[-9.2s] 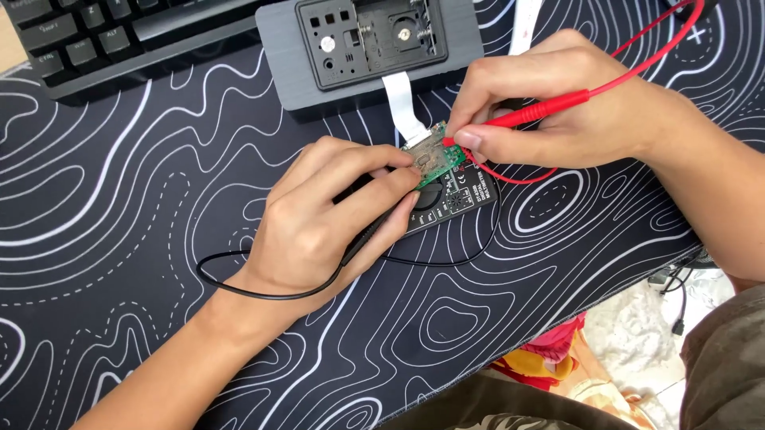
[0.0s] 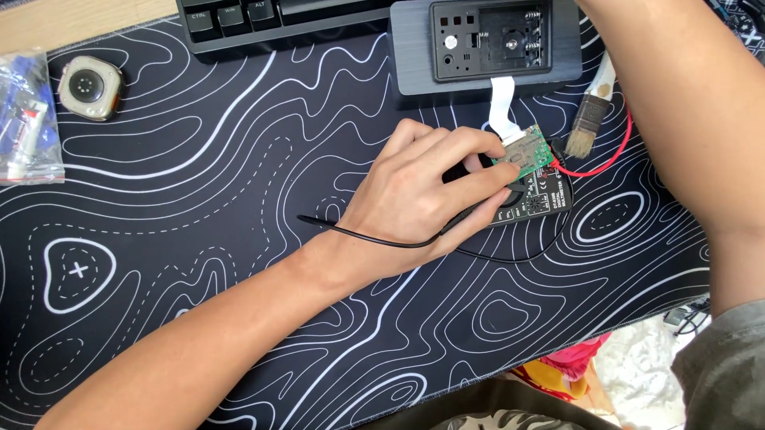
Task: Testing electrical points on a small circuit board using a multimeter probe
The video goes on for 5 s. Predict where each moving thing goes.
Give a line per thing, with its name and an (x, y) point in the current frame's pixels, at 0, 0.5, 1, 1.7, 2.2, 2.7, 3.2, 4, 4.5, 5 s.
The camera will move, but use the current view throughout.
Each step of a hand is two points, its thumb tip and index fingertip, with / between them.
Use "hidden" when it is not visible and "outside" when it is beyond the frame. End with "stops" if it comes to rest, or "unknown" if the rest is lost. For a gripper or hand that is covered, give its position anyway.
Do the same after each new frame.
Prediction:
red multimeter probe: hidden hidden hidden hidden hidden outside (623, 128) (598, 138) (592, 146) (543, 166)
black multimeter probe: (473, 208) (475, 211) (482, 213) (480, 215) (486, 221) (490, 219) (486, 220) (478, 215) (463, 197) (457, 223)
small green circuit board: (524, 154) (529, 154) (534, 155) (534, 154) (540, 160) (544, 162) (552, 165) (551, 172) (549, 171) (521, 180)
left hand: (502, 186)/(510, 175) (509, 187)/(517, 176) (515, 192)/(526, 178) (515, 192)/(527, 176) (519, 196)/(531, 183) (523, 199)/(536, 183) (523, 199)/(540, 180) (529, 208)/(532, 195) (521, 191)/(524, 182) (513, 222)/(510, 202)

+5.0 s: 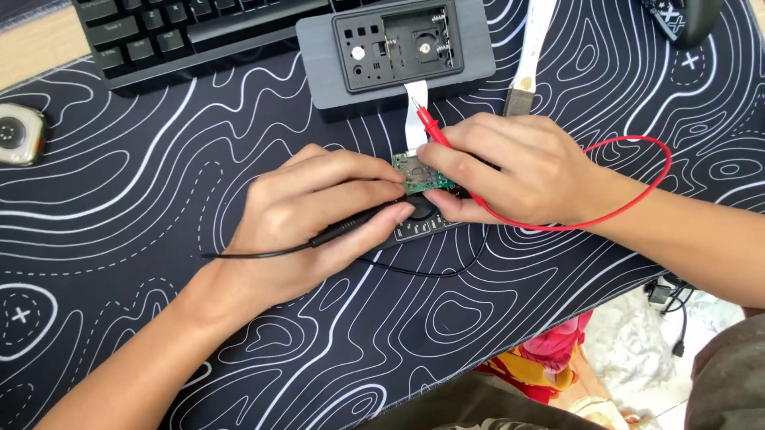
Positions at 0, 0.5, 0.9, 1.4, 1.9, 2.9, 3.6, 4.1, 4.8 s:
red multimeter probe: (452, 156) (441, 148) (453, 146) (494, 141) (508, 150) (510, 151) (501, 148) (497, 146) (504, 144)
black multimeter probe: (355, 221) (337, 211) (346, 202) (352, 195) (361, 198) (367, 200) (363, 200) (358, 194) (353, 194)
left hand: (408, 214)/(406, 195) (393, 191)/(391, 183) (402, 186)/(399, 176) (401, 183)/(400, 170) (408, 186)/(408, 168) (408, 193)/(419, 171) (407, 189)/(417, 172) (400, 186)/(413, 169) (396, 188)/(412, 173)
right hand: (425, 185)/(428, 150) (419, 190)/(416, 152) (432, 193)/(425, 146) (495, 149)/(463, 120) (470, 174)/(458, 146) (469, 169)/(461, 150) (460, 167)/(451, 146) (458, 155)/(446, 140) (461, 156)/(454, 142)

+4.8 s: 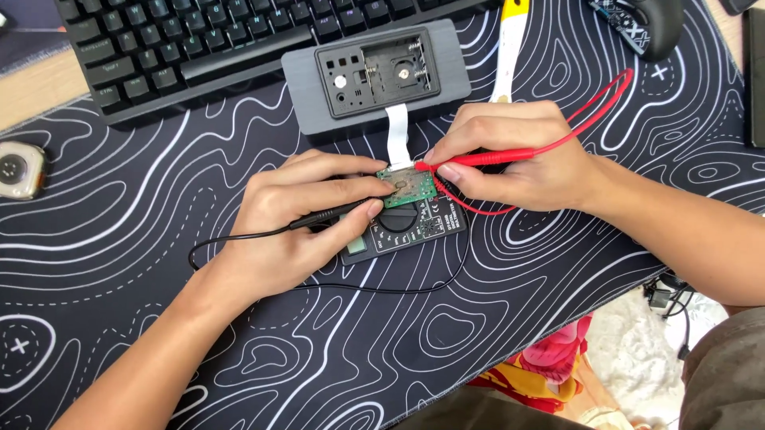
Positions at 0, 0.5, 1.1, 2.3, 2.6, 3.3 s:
black multimeter probe: (335, 213) (340, 217) (340, 215) (342, 217) (346, 220) (348, 222)

